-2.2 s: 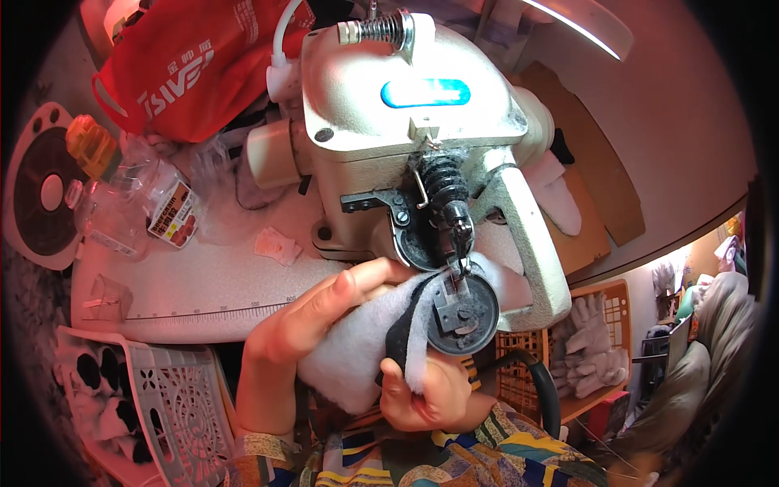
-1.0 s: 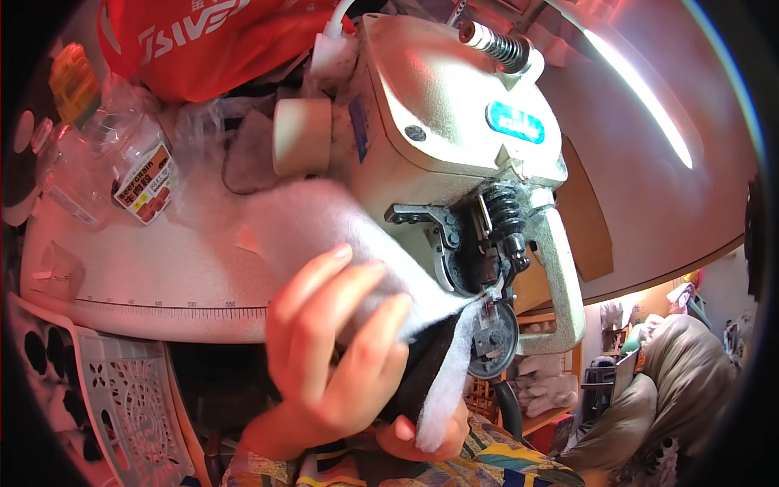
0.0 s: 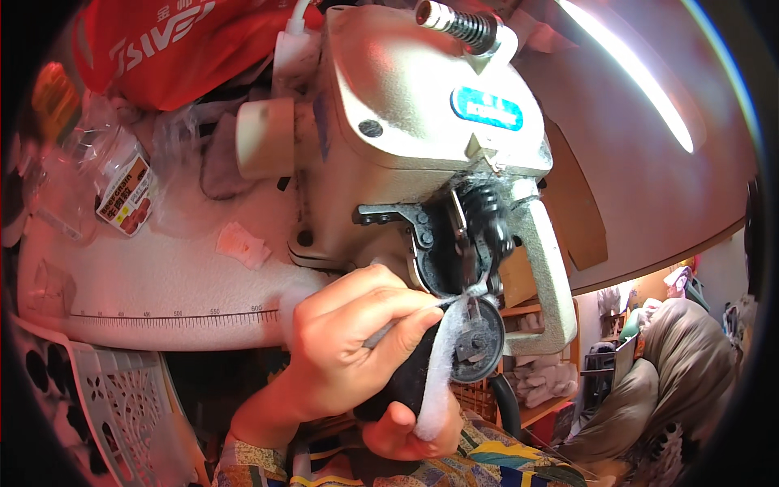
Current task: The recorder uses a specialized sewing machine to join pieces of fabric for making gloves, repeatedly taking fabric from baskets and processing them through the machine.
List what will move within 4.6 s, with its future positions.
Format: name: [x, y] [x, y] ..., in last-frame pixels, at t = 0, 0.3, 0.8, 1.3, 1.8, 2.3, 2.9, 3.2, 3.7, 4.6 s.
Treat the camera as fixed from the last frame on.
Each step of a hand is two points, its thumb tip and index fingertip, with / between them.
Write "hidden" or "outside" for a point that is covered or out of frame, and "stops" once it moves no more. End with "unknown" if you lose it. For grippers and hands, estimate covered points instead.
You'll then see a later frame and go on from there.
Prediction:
partly sewn black glove with white fleece lining: [414, 359] [421, 353] [400, 333] [403, 366] [419, 352] [396, 323] [400, 324] [394, 352] [409, 352] [411, 344]
left hand: [430, 312]/[427, 305] [421, 310]/[412, 303] [388, 314]/[384, 296] [402, 320]/[397, 314] [428, 318]/[427, 311] [402, 323]/[376, 323] [397, 335]/[395, 327] [400, 315]/[394, 308] [416, 314]/[412, 307] [407, 328]/[401, 317]
right hand: [365, 396]/[389, 396] [383, 396]/[407, 382] [356, 417]/[377, 409] [355, 408]/[374, 396] [373, 404]/[384, 387] [385, 404]/[397, 392] [369, 415]/[378, 408] [369, 418]/[374, 407] [365, 417]/[374, 406] [377, 387]/[384, 376]

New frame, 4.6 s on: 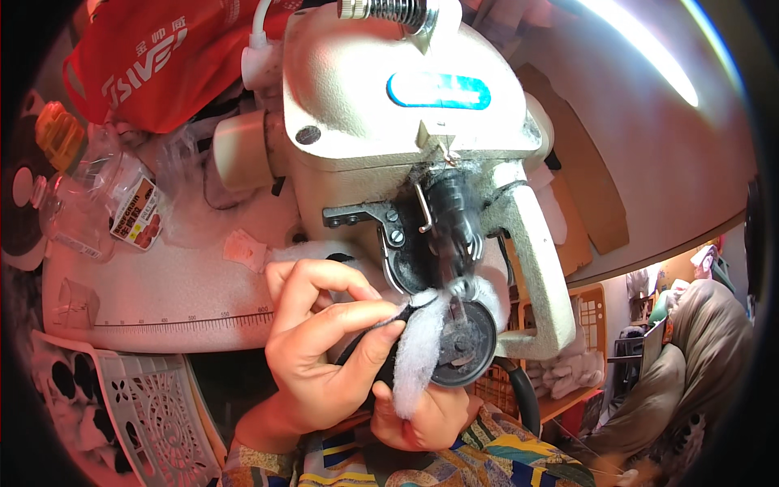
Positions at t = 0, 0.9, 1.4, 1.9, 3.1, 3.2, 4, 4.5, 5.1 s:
partly sewn black glove with white fleece lining: [404, 341] [403, 337] [401, 331] [347, 318] [377, 355] [378, 360] [365, 339] [418, 307] [427, 395]
left hand: [398, 325]/[390, 314] [392, 322]/[399, 300] [379, 331]/[371, 320] [354, 334]/[348, 348] [387, 360]/[375, 298] [391, 380]/[389, 305] [368, 330]/[365, 312] [426, 316]/[421, 300] [395, 319]/[392, 309]
right hand: [373, 383]/[379, 372] [361, 389]/[376, 387] [377, 404]/[397, 388] [417, 391]/[385, 359] [406, 329]/[400, 326] [405, 329]/[397, 325] [440, 413]/[435, 346] [667, 386]/[622, 360] [426, 339]/[424, 302]

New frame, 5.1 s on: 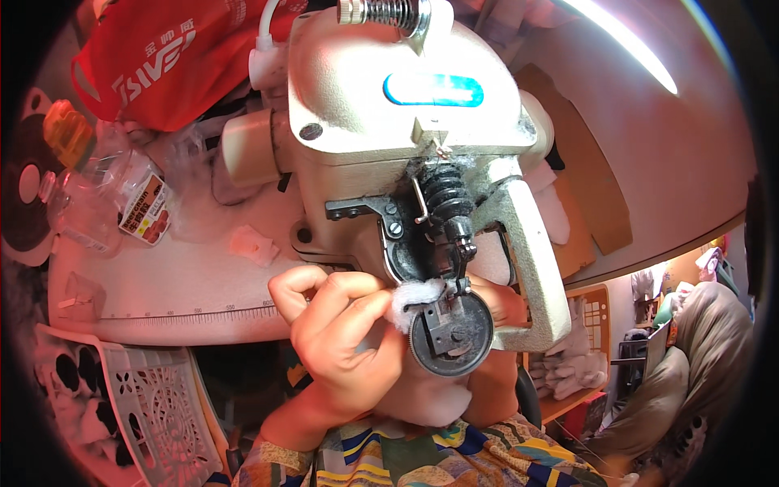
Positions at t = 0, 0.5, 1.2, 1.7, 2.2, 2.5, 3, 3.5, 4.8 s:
partly sewn black glove with white fleece lining: [426, 390] [428, 395] [436, 389] [403, 402] [414, 397] [426, 397] [407, 409] [425, 390] [359, 425]
left hand: [396, 313]/[392, 302] [416, 309]/[410, 298] [423, 310]/[412, 294] [371, 343]/[368, 333] [387, 385]/[395, 351] [403, 427]/[392, 366] [419, 433]/[419, 398] [399, 394]/[369, 328] [318, 342]/[340, 344]
right hand: [427, 334]/[426, 298] [428, 303]/[432, 283] [445, 306]/[449, 288] [419, 338]/[418, 332] [492, 339]/[474, 322] [502, 374]/[513, 323] [442, 411]/[455, 379] [460, 368]/[446, 329] [411, 455]/[437, 447]

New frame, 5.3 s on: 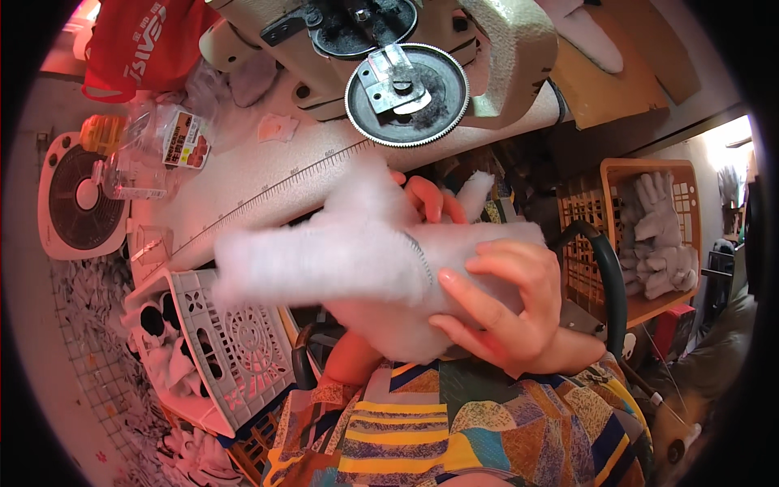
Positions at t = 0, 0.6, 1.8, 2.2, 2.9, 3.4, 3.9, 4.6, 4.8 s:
partly sewn black glove with white fleece lining: [383, 268] [405, 253] [466, 241] [550, 284] [486, 244] [481, 246] [494, 256] [488, 268] [486, 267]
left hand: [385, 186]/[412, 189] [452, 252]/[409, 212] [429, 233]/[419, 202] [490, 324]/[492, 316] [456, 192]/[457, 167] [437, 207]/[429, 176] [495, 293]/[473, 201] [474, 285]/[471, 208] [473, 285]/[470, 209]
right hand: [451, 311]/[444, 276] [441, 351]/[474, 263] [463, 259]/[473, 214] [474, 255]/[487, 198] [501, 268]/[474, 178] [521, 246]/[490, 182] [547, 230]/[508, 193] [561, 225]/[527, 204] [552, 230]/[519, 209]

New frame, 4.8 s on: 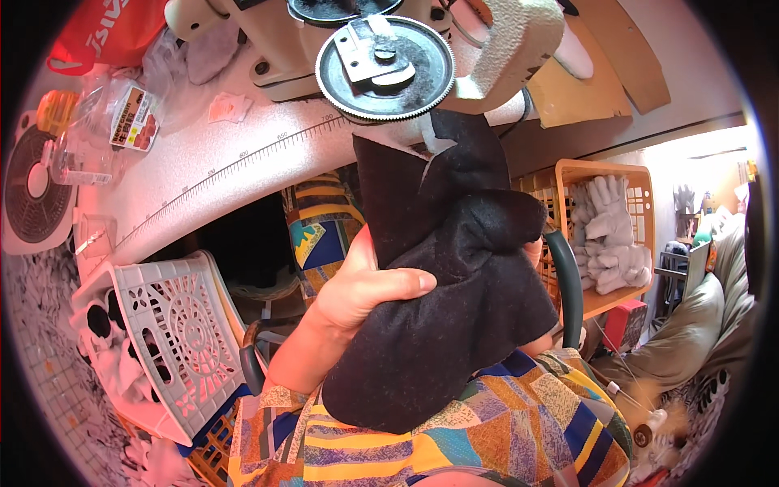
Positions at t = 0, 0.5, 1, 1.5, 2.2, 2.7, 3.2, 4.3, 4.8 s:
partly sewn black glove with white fleece lining: [444, 262] [487, 249] [388, 263] [393, 232] [375, 246] [348, 202] [340, 229] [330, 215] [344, 220]
long white fleece piece with black backing: [572, 51] [572, 51] [572, 51] [561, 9] [436, 395] [315, 314] [324, 321] [337, 302] [334, 300]
left hand: [436, 281]/[430, 201] [435, 289]/[461, 250] [359, 236]/[348, 209] [389, 230]/[394, 221] [378, 217]/[371, 192] [373, 235]/[374, 223] [378, 230]/[373, 225] [394, 301]/[365, 212] [345, 245]/[358, 195]
right hand: [511, 226]/[478, 203] [427, 221]/[449, 165] [405, 260]/[413, 243] [579, 43]/[586, 46] [496, 348]/[484, 337] [420, 241]/[417, 219] [381, 284]/[384, 259] [413, 251]/[429, 226] [455, 248]/[484, 226]

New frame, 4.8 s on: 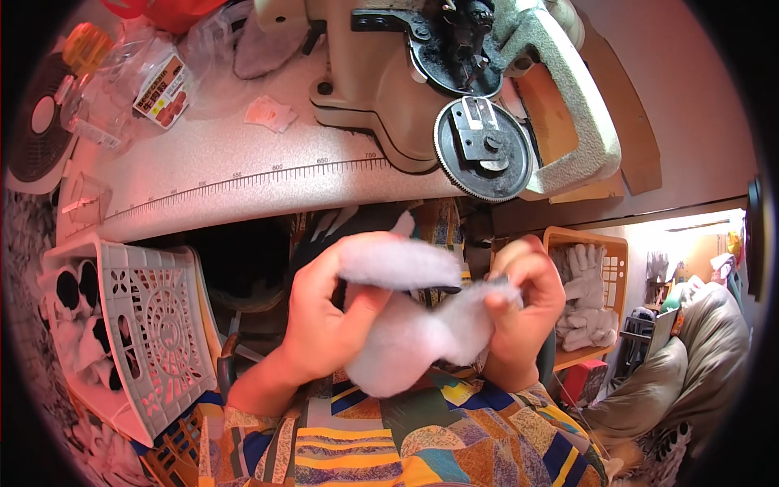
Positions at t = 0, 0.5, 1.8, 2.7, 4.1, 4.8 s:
partly sewn black glove with white fleece lining: [377, 258] [379, 275] [357, 250] [380, 201] [242, 86] [296, 55]
long white fleece piece with black backing: [420, 335] [373, 428] [427, 348] [411, 291] [402, 235] [376, 263]
left hand: [373, 280]/[394, 238] [394, 236]/[391, 236] [412, 309]/[412, 290] [386, 253]/[394, 235] [406, 134]/[426, 107] [381, 112]/[355, 102]
right hand: [478, 298]/[500, 283] [412, 457]/[399, 439] [430, 302]/[429, 277] [426, 248]/[427, 226] [416, 157]/[430, 134] [378, 261]/[320, 225]

